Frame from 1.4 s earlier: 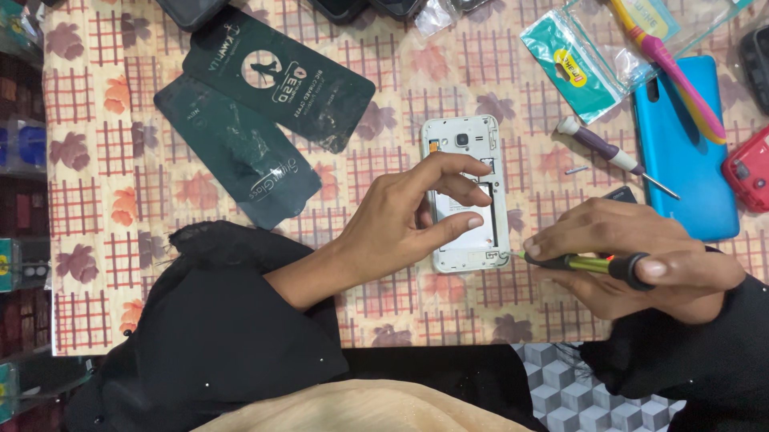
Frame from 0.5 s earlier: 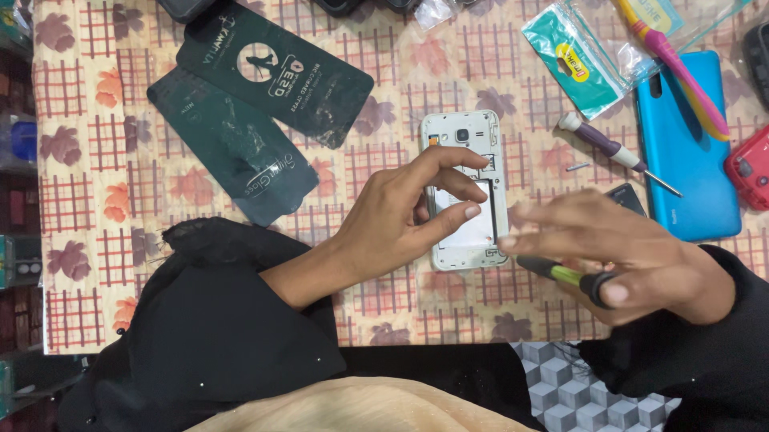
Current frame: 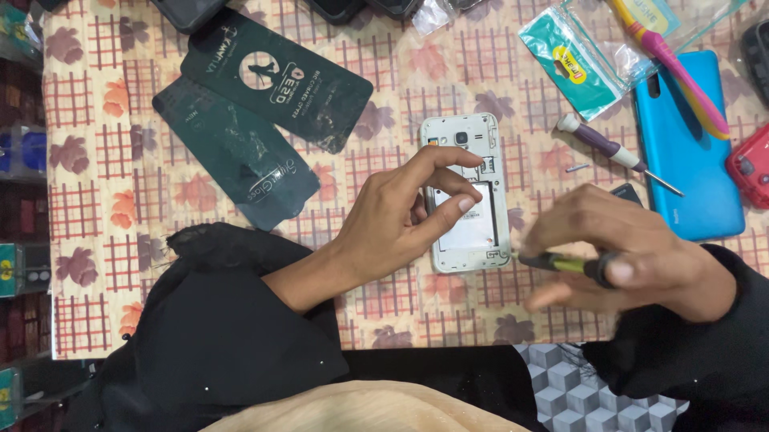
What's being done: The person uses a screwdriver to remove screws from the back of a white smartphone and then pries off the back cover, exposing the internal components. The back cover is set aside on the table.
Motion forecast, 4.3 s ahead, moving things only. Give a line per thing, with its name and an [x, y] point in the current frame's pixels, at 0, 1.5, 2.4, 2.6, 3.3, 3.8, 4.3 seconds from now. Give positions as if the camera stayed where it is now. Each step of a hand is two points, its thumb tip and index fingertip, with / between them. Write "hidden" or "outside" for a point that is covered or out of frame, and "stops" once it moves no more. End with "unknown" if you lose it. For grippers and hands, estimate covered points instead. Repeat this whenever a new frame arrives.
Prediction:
white smartphone: [465, 192] [466, 197] [469, 240] stops
black and yellow-green screwdriver: [566, 264] [567, 270] [625, 185] [581, 156] [555, 164] [527, 183] [527, 182]
left hand: [466, 202]/[473, 160] [451, 202]/[435, 116] [451, 240]/[448, 158] [451, 242]/[450, 171] stops
right hand: [547, 291]/[535, 227] [539, 279]/[569, 258] [566, 190]/[694, 183] [538, 165]/[640, 123] [519, 178]/[598, 127] [498, 196]/[568, 162] [502, 208]/[557, 161]

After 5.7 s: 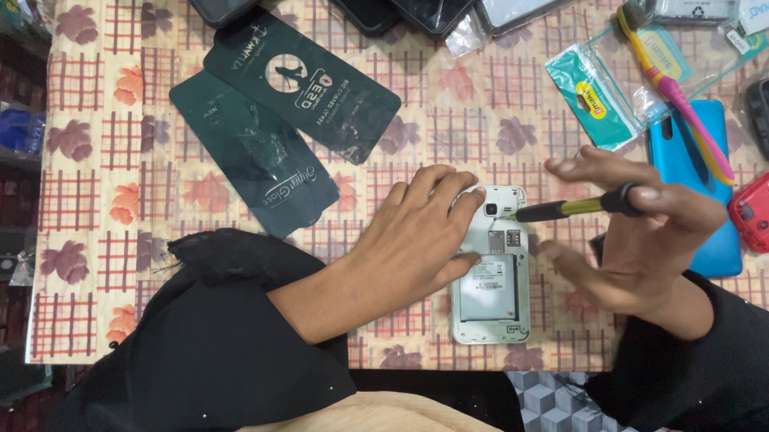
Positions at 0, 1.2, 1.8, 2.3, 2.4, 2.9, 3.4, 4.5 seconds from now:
black and yellow-green screwdriver: [573, 208] [559, 221] [608, 178] [602, 180] [602, 180] [588, 190] [602, 175] [600, 186]
left hand: [470, 264]/[474, 194] [470, 264]/[474, 192] [473, 261]/[478, 191] [473, 261]/[478, 190] [473, 262]/[479, 189] [471, 260]/[478, 191] [476, 262]/[476, 145] [481, 263]/[473, 144]
right hand: [550, 237]/[626, 198] [521, 237]/[606, 203] [563, 187]/[658, 148] [563, 188]/[649, 157] [560, 190]/[654, 163] [552, 210]/[626, 177] [568, 189]/[646, 153] [553, 190]/[622, 153]

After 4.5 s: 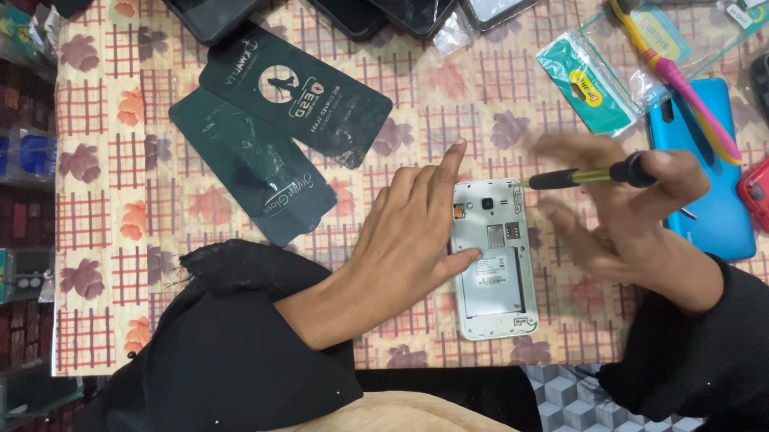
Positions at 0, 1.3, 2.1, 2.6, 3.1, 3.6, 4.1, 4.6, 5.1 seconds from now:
black and yellow-green screwdriver: [584, 176] [519, 179] [511, 173] [509, 175] [510, 170] [509, 171] [505, 180] [489, 182] [493, 181]
left hand: [475, 261]/[455, 143] [474, 262]/[452, 147] [473, 263]/[453, 151] [472, 264]/[454, 150] [473, 262]/[455, 151] [471, 263]/[454, 152] [459, 219]/[453, 127] [445, 211]/[436, 117] [448, 206]/[437, 112]
right hand: [541, 183]/[599, 142] [489, 187]/[557, 153] [498, 191]/[543, 145] [488, 196]/[554, 147] [493, 198]/[559, 153] [489, 194]/[547, 155] [495, 199]/[546, 166] [470, 206]/[514, 164] [475, 203]/[530, 163]

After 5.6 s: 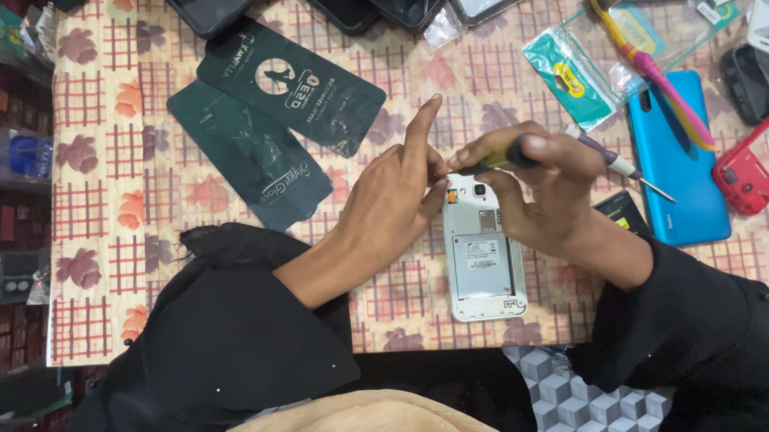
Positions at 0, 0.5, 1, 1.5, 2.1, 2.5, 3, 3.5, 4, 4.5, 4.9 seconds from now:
white smartphone: [484, 245] [473, 246] [472, 240] [471, 236] [473, 236] [471, 235] [466, 236] [461, 233] [456, 215] [461, 218] [465, 210]
black and yellow-green screwdriver: [493, 160] [591, 122] [571, 142] [548, 160] [490, 202] [492, 199] [496, 193] [505, 180] [517, 141] [550, 180] [514, 271]
left hand: [440, 190]/[431, 99] [428, 172]/[473, 110] [428, 176]/[456, 148] [426, 180]/[449, 153] [421, 185]/[441, 139] [422, 191]/[444, 150] [423, 195]/[424, 166] [414, 180]/[406, 170] [411, 185]/[408, 158] [408, 198]/[415, 179] [360, 193]/[365, 184]
right hand: [472, 162]/[514, 131] [554, 142]/[669, 89] [537, 155]/[640, 102] [518, 184]/[575, 126] [482, 219]/[507, 177] [481, 225]/[509, 171] [488, 223]/[512, 158] [484, 210]/[529, 145] [494, 175]/[554, 106] [520, 218]/[567, 144] [504, 300]/[520, 222]

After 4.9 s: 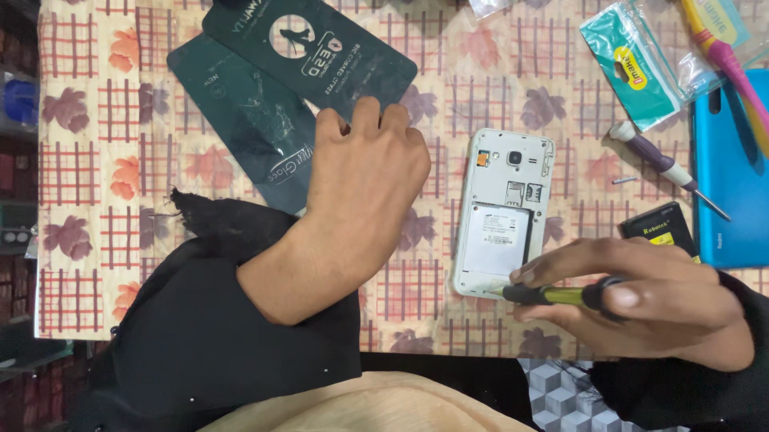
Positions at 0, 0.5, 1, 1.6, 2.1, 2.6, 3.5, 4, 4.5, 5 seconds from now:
white smartphone: [503, 215] [503, 215] [503, 215] [499, 206] [498, 206] [500, 208] [501, 208] [503, 213] [497, 207] [498, 199]
black and yellow-green screwdriver: [559, 295] [540, 304] [547, 329] [547, 330] [545, 335] [553, 328] [544, 345] [548, 347] [674, 248] [692, 211]
left hand: [382, 173]/[389, 163] [383, 178]/[399, 149] [402, 172]/[424, 144] [459, 276]/[514, 189] [457, 274]/[502, 192] [457, 275]/[503, 194] [460, 277]/[502, 194] [459, 277]/[503, 196] [466, 281]/[550, 210] [516, 302]/[597, 272]
right hand: [535, 317]/[585, 250] [544, 346]/[552, 298] [593, 368]/[542, 324] [595, 386]/[575, 363] [596, 383]/[567, 357] [591, 379]/[570, 351] [616, 396]/[579, 368] [626, 393]/[544, 346] [672, 257]/[695, 246] [624, 234]/[653, 191]

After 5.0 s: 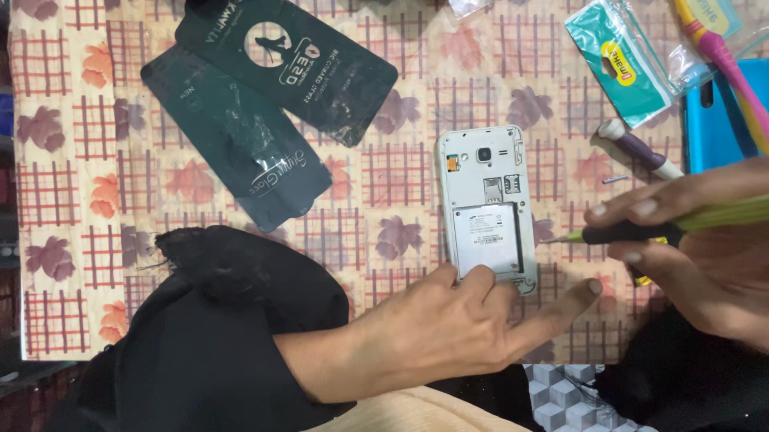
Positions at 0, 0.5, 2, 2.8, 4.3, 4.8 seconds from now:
white smartphone: [487, 211] [478, 212] [479, 215] [475, 224] [476, 210] [475, 207]
black and yellow-green screwdriver: [691, 221] [677, 201] [553, 199] [593, 198] [586, 315] [574, 351]
left hand: [509, 315]/[591, 288] [535, 334]/[622, 335] [466, 320]/[513, 266] [391, 146]/[404, 116] [462, 299]/[466, 279] [464, 297]/[474, 268]
right hand: [620, 243]/[650, 200] [600, 235]/[632, 187] [533, 237]/[589, 154] [551, 236]/[638, 151] [650, 335]/[559, 306] [643, 407]/[546, 347]

